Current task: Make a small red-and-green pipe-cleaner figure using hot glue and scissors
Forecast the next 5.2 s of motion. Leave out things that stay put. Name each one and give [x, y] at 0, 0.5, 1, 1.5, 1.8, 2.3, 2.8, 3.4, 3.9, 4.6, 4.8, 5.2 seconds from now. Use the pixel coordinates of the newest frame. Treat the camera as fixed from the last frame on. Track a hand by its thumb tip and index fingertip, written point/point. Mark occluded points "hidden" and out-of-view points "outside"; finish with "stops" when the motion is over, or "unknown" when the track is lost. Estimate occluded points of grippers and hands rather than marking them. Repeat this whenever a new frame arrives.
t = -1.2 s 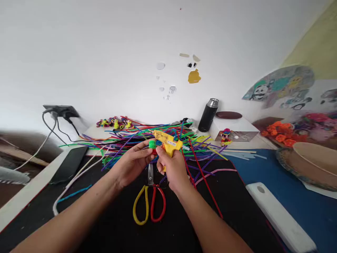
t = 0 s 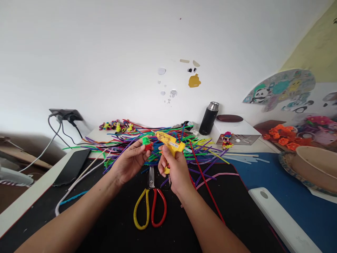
yellow hot glue gun: [171, 143] [163, 145] [158, 148] [154, 151] [152, 151] [152, 151] [153, 151] stops
green and red pipe-cleaner figure: [147, 143] [135, 136] [135, 139] [133, 140] [131, 141] [131, 140] [131, 140] [129, 140] stops
left hand: [148, 147]/[147, 140] [138, 140]/[136, 130] [134, 143]/[138, 132] [132, 145]/[136, 133] [131, 146]/[137, 133] [131, 147]/[136, 133] [131, 147]/[135, 133] [130, 146]/[135, 133] stops
right hand: [165, 143]/[160, 154] [162, 145]/[155, 158] [156, 149]/[151, 164] [151, 152]/[150, 169] [150, 153]/[150, 169] [150, 153]/[150, 171] stops

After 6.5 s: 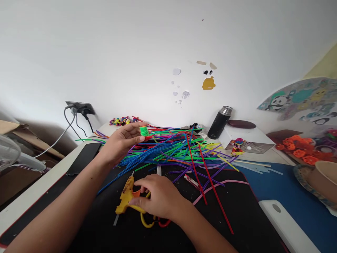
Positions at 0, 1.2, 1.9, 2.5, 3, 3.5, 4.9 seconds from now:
green and red pipe-cleaner figure: [144, 132] [160, 151] [160, 151] [159, 151] [159, 151] [159, 151] [166, 151]
left hand: [148, 137]/[147, 126] [160, 163]/[166, 145] [161, 160]/[165, 146] [161, 160]/[164, 147] [160, 161]/[164, 146] [160, 162]/[163, 147] [166, 161]/[171, 143]
right hand: [128, 202]/[133, 191] [163, 153]/[165, 160] [162, 155]/[165, 163] [162, 155]/[165, 163] [163, 155]/[166, 162] [163, 155]/[166, 162] [169, 154]/[164, 162]

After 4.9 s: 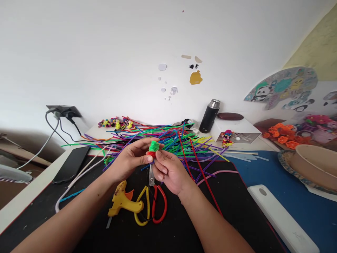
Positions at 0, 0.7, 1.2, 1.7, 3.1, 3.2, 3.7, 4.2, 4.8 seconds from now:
left hand: [154, 158]/[158, 140] [149, 153]/[153, 153] [150, 152]/[154, 153] [150, 153]/[154, 154] [151, 152]/[152, 152] [151, 151]/[152, 152] [151, 149]/[151, 153] [151, 149]/[151, 151] [151, 149]/[150, 150]
right hand: [156, 151]/[153, 160] [155, 151]/[158, 158] [155, 150]/[158, 157] [155, 149]/[158, 159] [160, 147]/[170, 167] [159, 148]/[169, 165] [159, 148]/[163, 161] stops

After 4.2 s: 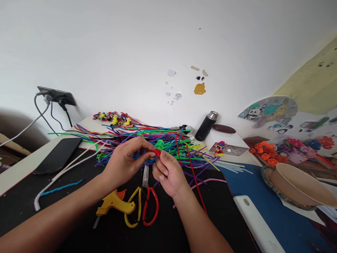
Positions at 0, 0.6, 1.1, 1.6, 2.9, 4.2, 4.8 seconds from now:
green and red pipe-cleaner figure: [159, 148] [158, 147] [159, 146] [153, 151] stops
left hand: [154, 150]/[153, 152] [152, 151]/[151, 151] [151, 151]/[156, 151] [152, 158]/[158, 144] [154, 153]/[157, 142] [153, 154]/[156, 146] [152, 153]/[157, 146]
right hand: [162, 150]/[164, 164] [161, 150]/[163, 164] [160, 150]/[162, 163] [155, 152]/[153, 161] [155, 151]/[153, 158] [153, 152]/[152, 162] [155, 151]/[154, 159]

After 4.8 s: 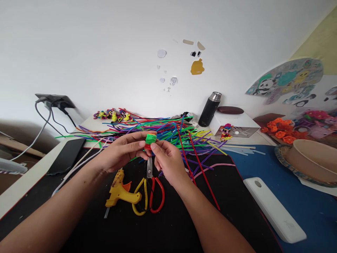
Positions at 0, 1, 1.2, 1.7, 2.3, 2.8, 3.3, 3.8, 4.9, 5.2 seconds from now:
yellow hot glue gun: [118, 193] [118, 193] [118, 193] [118, 193] [118, 193] [118, 193] [118, 193] [116, 192] [162, 133] [169, 135]
green and red pipe-cleaner figure: [151, 141] [149, 141] [149, 141] [150, 141] [150, 140] [151, 140] [146, 136] [131, 125] [119, 120] [127, 123]
left hand: [146, 144]/[154, 136] [148, 145]/[154, 137] [148, 145]/[154, 139] [149, 146]/[155, 138] [149, 144]/[155, 137] [149, 144]/[155, 137] [146, 140]/[150, 132] [131, 128]/[133, 125] [120, 122]/[123, 118] [129, 126]/[129, 122]
right hand: [150, 142]/[152, 150] [151, 142]/[151, 151] [151, 141]/[153, 153] [150, 143]/[152, 149] [149, 143]/[151, 149] [149, 144]/[152, 149] [152, 141]/[150, 147] [112, 209]/[127, 189] [166, 134]/[159, 140] [169, 133]/[161, 141]

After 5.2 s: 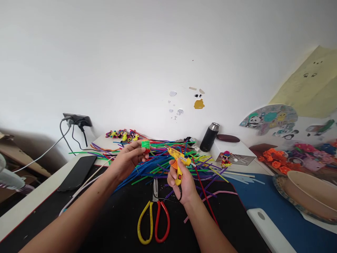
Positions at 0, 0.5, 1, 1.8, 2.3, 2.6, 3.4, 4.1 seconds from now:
green and red pipe-cleaner figure: [146, 146] [149, 148] [150, 149] [151, 150] [151, 150] [150, 150] [150, 149] [141, 141]
left hand: [148, 149]/[147, 146] [151, 151]/[150, 147] [153, 153]/[152, 147] [153, 154]/[153, 149] [153, 154]/[154, 148] [153, 154]/[153, 148] [153, 154]/[153, 148] [145, 145]/[144, 141]
right hand: [179, 157]/[170, 163] [176, 160]/[165, 174] [174, 161]/[163, 178] [172, 162]/[165, 180] [171, 162]/[165, 180] [171, 162]/[165, 181] [171, 162]/[165, 180] [169, 161]/[160, 176]

